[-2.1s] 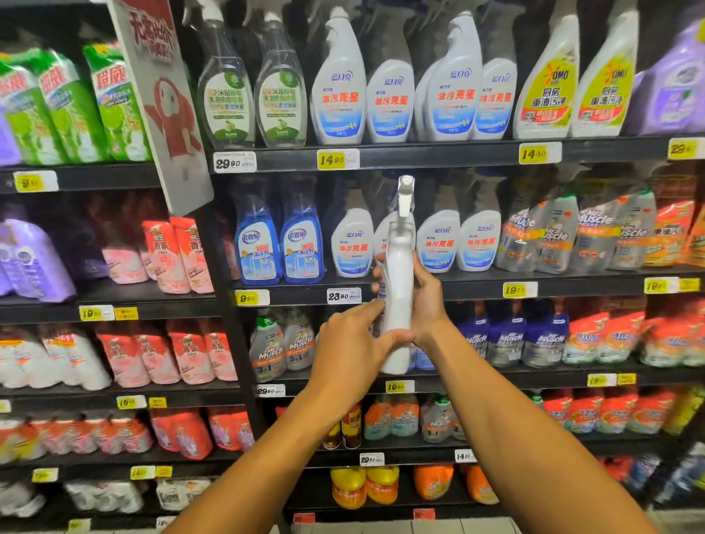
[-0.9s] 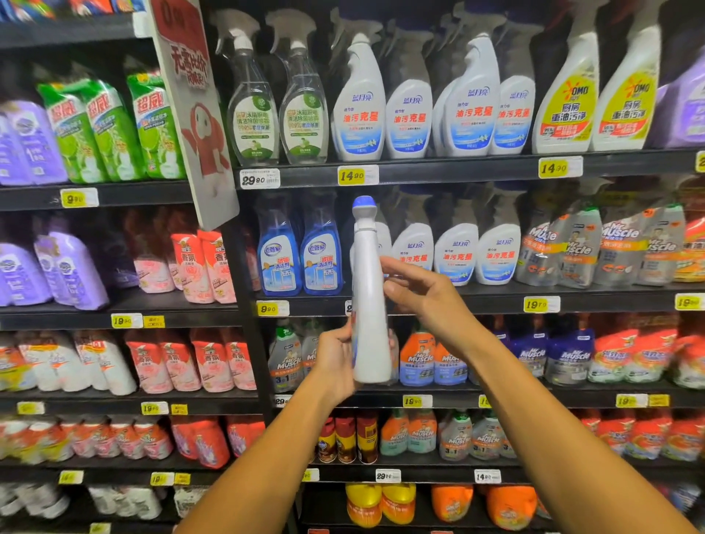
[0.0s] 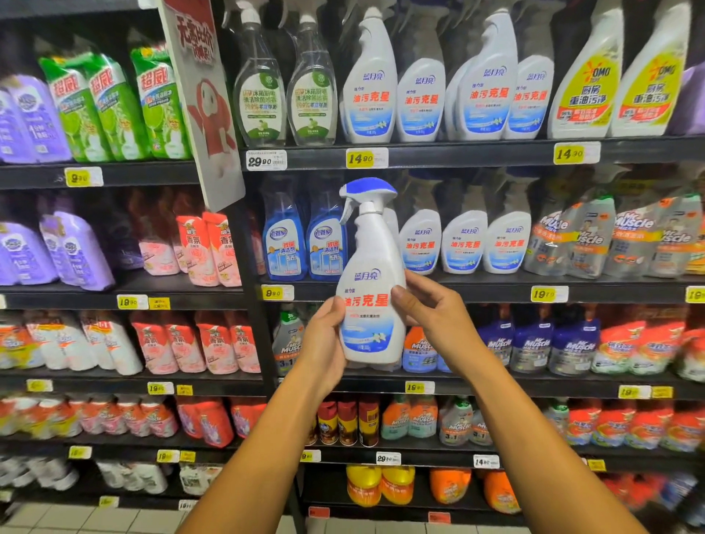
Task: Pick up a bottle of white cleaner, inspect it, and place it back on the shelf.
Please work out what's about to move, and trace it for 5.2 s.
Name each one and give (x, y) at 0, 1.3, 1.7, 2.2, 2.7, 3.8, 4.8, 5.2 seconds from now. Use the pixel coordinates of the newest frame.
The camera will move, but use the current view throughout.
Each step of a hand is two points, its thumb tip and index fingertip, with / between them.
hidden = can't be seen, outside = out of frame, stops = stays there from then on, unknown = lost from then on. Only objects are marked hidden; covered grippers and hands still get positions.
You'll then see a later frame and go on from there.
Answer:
white spray bottle with blue trigger: (371, 281) (383, 309) (380, 299) (380, 284) (376, 287) (377, 278) (382, 286) (386, 288)
left hand: (342, 301)/(359, 297) (336, 323)/(356, 295) (342, 320)/(361, 293) (354, 312)/(358, 286) (352, 310)/(351, 290) (398, 332)/(365, 288) (362, 316)/(382, 310) (364, 317)/(377, 311)
right hand: (395, 292)/(390, 272) (403, 327)/(388, 305) (401, 321)/(390, 291) (402, 304)/(399, 267) (397, 295)/(395, 267) (392, 277)/(389, 261) (391, 265)/(386, 251) (406, 272)/(399, 259)

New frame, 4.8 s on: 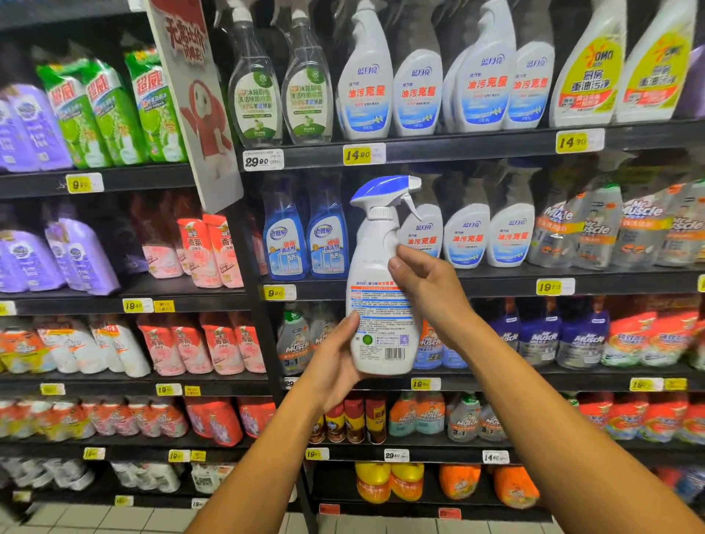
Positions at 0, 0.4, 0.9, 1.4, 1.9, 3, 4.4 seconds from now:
white spray bottle with blue trigger: (381, 284) (384, 286) (393, 300) (391, 304) (385, 283) (372, 270) (402, 173)
left hand: (362, 314)/(381, 308) (362, 315)/(377, 309) (370, 332)/(382, 322) (369, 289)/(383, 297) (361, 265)/(378, 283) (405, 339)/(366, 278) (378, 194)/(387, 185)
right hand: (389, 262)/(384, 248) (404, 269)/(397, 256) (421, 307)/(414, 286) (411, 271)/(403, 285) (404, 251)/(399, 271) (394, 278)/(389, 268) (406, 149)/(422, 123)

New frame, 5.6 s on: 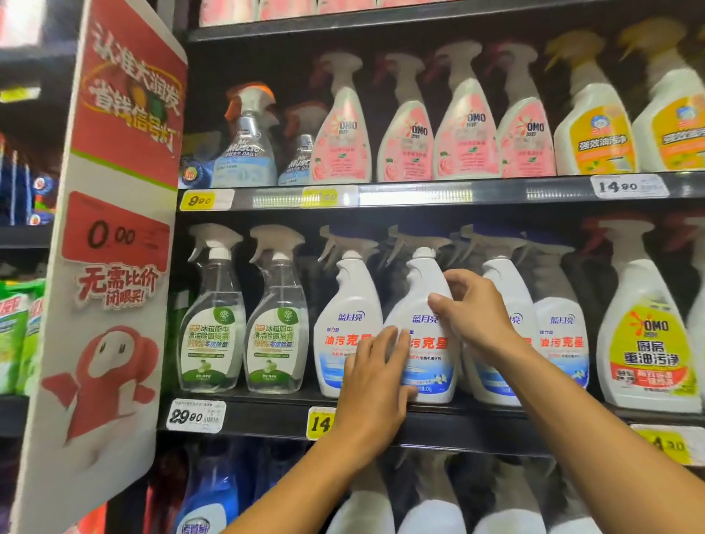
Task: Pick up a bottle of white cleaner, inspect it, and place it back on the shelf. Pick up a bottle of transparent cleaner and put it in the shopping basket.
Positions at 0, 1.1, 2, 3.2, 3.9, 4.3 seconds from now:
clear spray bottle with green label: (277, 319) (271, 321) (251, 373) outside outside outside
left hand: (415, 380)/(405, 324) (221, 331)/(228, 321) (234, 408)/(258, 391) unknown
right hand: (430, 296)/(433, 279) (277, 288)/(294, 278) (258, 336)/(277, 316) outside outside outside

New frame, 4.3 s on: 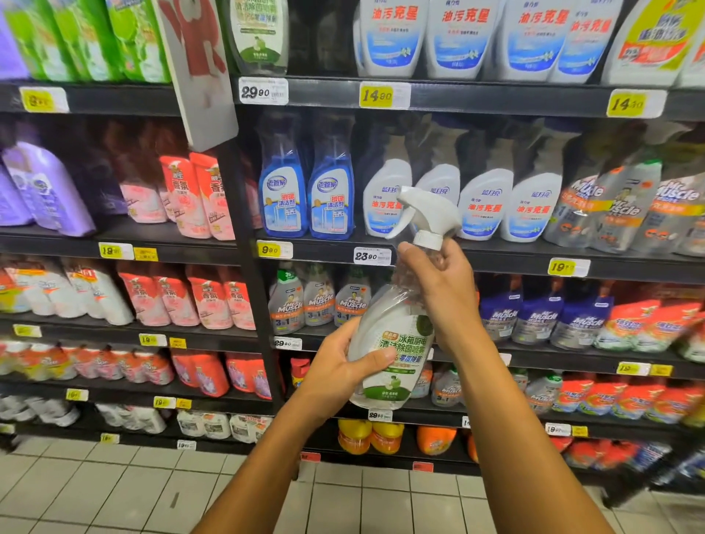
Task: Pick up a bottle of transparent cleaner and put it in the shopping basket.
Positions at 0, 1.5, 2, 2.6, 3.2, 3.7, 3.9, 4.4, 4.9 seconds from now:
clear spray bottle with green label: (399, 314) (348, 341) (355, 324) (351, 284) (441, 382) outside outside outside outside
left hand: (395, 352)/(392, 324) (334, 381)/(347, 338) (341, 370)/(348, 327) (333, 338)/(322, 289) (425, 395)/(432, 377) outside outside outside outside
right hand: (401, 244)/(408, 235) (355, 262)/(340, 232) (372, 243)/(367, 212) (442, 208)/(394, 208) (468, 348)/(452, 357) outside outside outside outside

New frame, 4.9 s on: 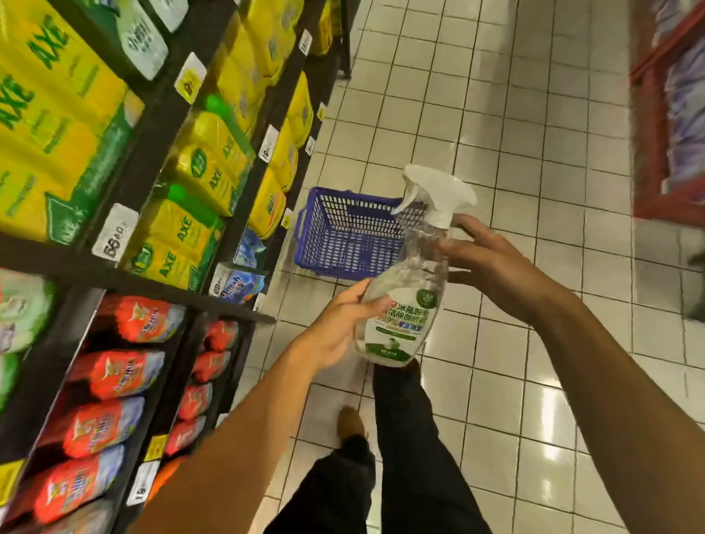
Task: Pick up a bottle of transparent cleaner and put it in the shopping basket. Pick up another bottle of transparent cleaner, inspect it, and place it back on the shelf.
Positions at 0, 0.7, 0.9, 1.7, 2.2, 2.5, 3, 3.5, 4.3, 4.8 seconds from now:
clear spray bottle with green label: (408, 281) (362, 210) (346, 225) (322, 250) (328, 247) (328, 247) hidden hidden hidden hidden
left hand: (392, 298)/(398, 279) (338, 220)/(333, 216) (302, 237)/(294, 237) (302, 244)/(307, 248) (313, 249)/(316, 247) (312, 273)/(312, 268) outside unknown
right hand: (434, 237)/(424, 217) (362, 194)/(366, 188) (343, 222)/(347, 221) (313, 264)/(324, 250) (330, 244)/(329, 240) (332, 227)/(330, 226) (187, 509)/(161, 507) unknown

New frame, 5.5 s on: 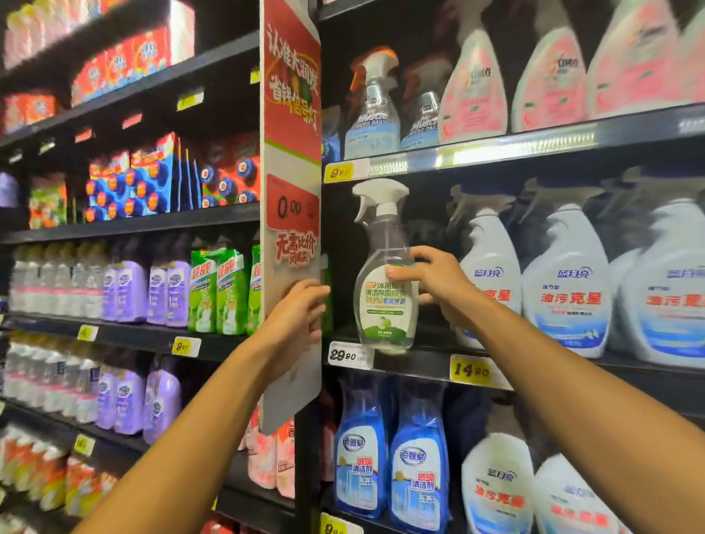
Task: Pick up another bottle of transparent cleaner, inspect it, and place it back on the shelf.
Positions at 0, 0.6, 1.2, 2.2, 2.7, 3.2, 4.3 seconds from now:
clear spray bottle with green label: (386, 277) (471, 340) (526, 403) (397, 500) outside outside outside
left hand: (328, 287)/(332, 281) (465, 404)/(452, 379) (527, 483)/(513, 438) outside/(411, 528) outside outside outside
right hand: (385, 271)/(393, 258) (476, 266)/(450, 263) (495, 282)/(477, 309) (386, 356)/(377, 388) (458, 361)/(432, 406) outside/(558, 525) outside

